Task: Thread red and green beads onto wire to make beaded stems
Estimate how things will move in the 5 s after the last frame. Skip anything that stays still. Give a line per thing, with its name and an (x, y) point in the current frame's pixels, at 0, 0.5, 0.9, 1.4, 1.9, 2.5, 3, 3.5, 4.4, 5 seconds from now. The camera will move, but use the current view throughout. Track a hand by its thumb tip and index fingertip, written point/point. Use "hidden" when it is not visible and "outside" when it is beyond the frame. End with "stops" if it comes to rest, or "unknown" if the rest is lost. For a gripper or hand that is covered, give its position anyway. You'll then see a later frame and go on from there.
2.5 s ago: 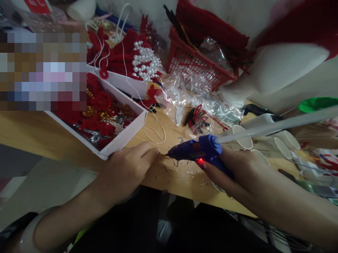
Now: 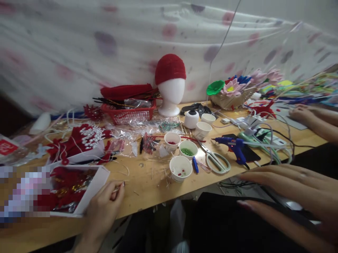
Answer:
thin white wire: (123, 184) (137, 162) (152, 159) (152, 162) (122, 166) (143, 148) (151, 147) (161, 147) (140, 157) (133, 165)
left hand: (123, 184)/(125, 186) (131, 163)/(136, 165) (146, 158)/(152, 160) (145, 164)/(153, 165) (122, 155)/(118, 162) (147, 153)/(138, 159) (155, 149)/(146, 156) (156, 150)/(157, 155) (143, 152)/(138, 154) (131, 158)/(131, 168)

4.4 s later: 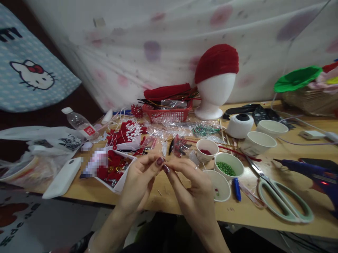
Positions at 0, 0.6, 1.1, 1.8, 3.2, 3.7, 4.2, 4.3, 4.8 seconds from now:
thin white wire: (164, 163) (156, 168) (147, 164) (163, 176) (165, 175) (164, 176) (163, 179) (163, 179) (166, 178)
left hand: (167, 159)/(163, 158) (155, 161)/(154, 171) (136, 155)/(140, 167) (197, 150)/(204, 150) (213, 147)/(212, 153) unknown
right hand: (167, 168)/(161, 169) (159, 173)/(153, 175) (157, 176)/(148, 173) (165, 180)/(160, 178) (168, 179)/(164, 180) (167, 182)/(163, 181) (166, 187)/(164, 184) (166, 188)/(164, 185) (170, 181)/(168, 184)

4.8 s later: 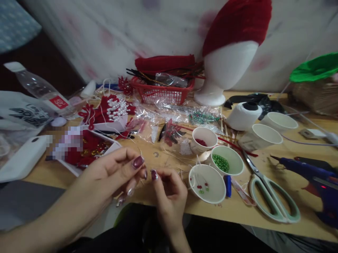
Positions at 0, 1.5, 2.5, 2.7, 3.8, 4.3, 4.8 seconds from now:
thin white wire: (151, 171) (151, 168) (146, 169) (144, 169) (136, 164) (153, 164) (153, 167)
left hand: (148, 160)/(145, 170) (151, 165)/(152, 166) (143, 166)/(146, 170) (140, 166)/(144, 170) unknown
right hand: (155, 175)/(152, 178) (153, 174)/(149, 173) (150, 174)/(141, 171) (148, 174)/(142, 172) (146, 176)/(142, 176) (151, 178)/(157, 161) (156, 172)/(147, 168)

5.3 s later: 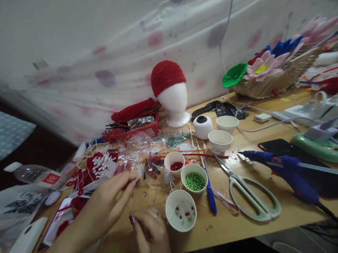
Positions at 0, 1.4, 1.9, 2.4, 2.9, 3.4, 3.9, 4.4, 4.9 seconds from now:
thin white wire: (131, 208) hidden (128, 216) (127, 223) stops
small silver bead: hidden hidden (115, 201) (127, 212) (130, 217) (130, 217) (130, 218) (131, 215) (129, 214)
left hand: (138, 181)/(144, 183) (174, 137)/(174, 137) (117, 195)/(118, 201) (128, 199)/(130, 214) (131, 204)/(134, 220) (131, 206)/(135, 219) (131, 209)/(135, 219) (132, 203)/(135, 216) (129, 209)/(130, 213)

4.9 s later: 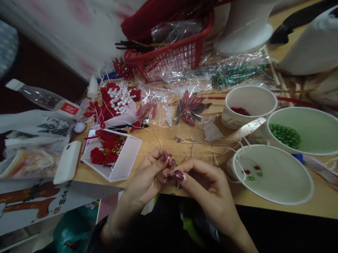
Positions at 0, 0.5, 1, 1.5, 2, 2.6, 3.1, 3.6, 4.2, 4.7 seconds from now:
thin white wire: (174, 170) (175, 171) (174, 171) (172, 171) (171, 164) (167, 169) (151, 165) (167, 175) (171, 163) (167, 161)
left hand: (172, 156)/(167, 158) (172, 160)/(168, 163) (176, 162)/(172, 166) (174, 164)/(171, 164) (173, 163)/(168, 160) (168, 168)/(160, 175) unknown
right hand: (174, 170)/(169, 179) (174, 174)/(171, 183) (173, 175)/(173, 186) (173, 171)/(171, 182) (173, 170)/(163, 168) (171, 174)/(162, 171) (173, 171)/(169, 171) (174, 181)/(167, 169) (178, 169)/(169, 171) (174, 170)/(167, 170)

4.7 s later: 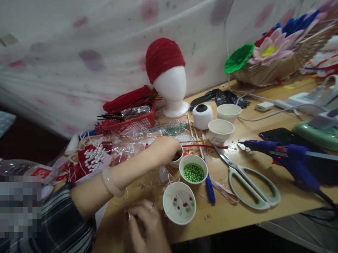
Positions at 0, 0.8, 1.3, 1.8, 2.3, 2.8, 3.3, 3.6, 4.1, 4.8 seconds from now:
thin white wire: (127, 210) (126, 212) (129, 209) (132, 203) (131, 205) (130, 206) (131, 207) (131, 206) (130, 206) (126, 210)
red bead: hidden (152, 160) (118, 192) (128, 199) (130, 202) (131, 203) (130, 204) (131, 205) hidden hidden
left hand: (173, 153)/(174, 161) (149, 162)/(148, 157) (118, 189)/(122, 190) (128, 195)/(132, 198) (129, 197)/(133, 201) (130, 196)/(134, 199) (130, 199)/(134, 201) (130, 200)/(132, 201) (130, 203)/(131, 202) (124, 210)/(127, 209)
right hand: (133, 218)/(125, 219) (132, 217)/(124, 225) (134, 218)/(125, 219) (135, 210)/(126, 207) (134, 211)/(125, 212) (133, 211)/(123, 214) (132, 212)/(126, 217) (133, 210)/(124, 210) (133, 211)/(123, 208) (130, 214)/(123, 210)

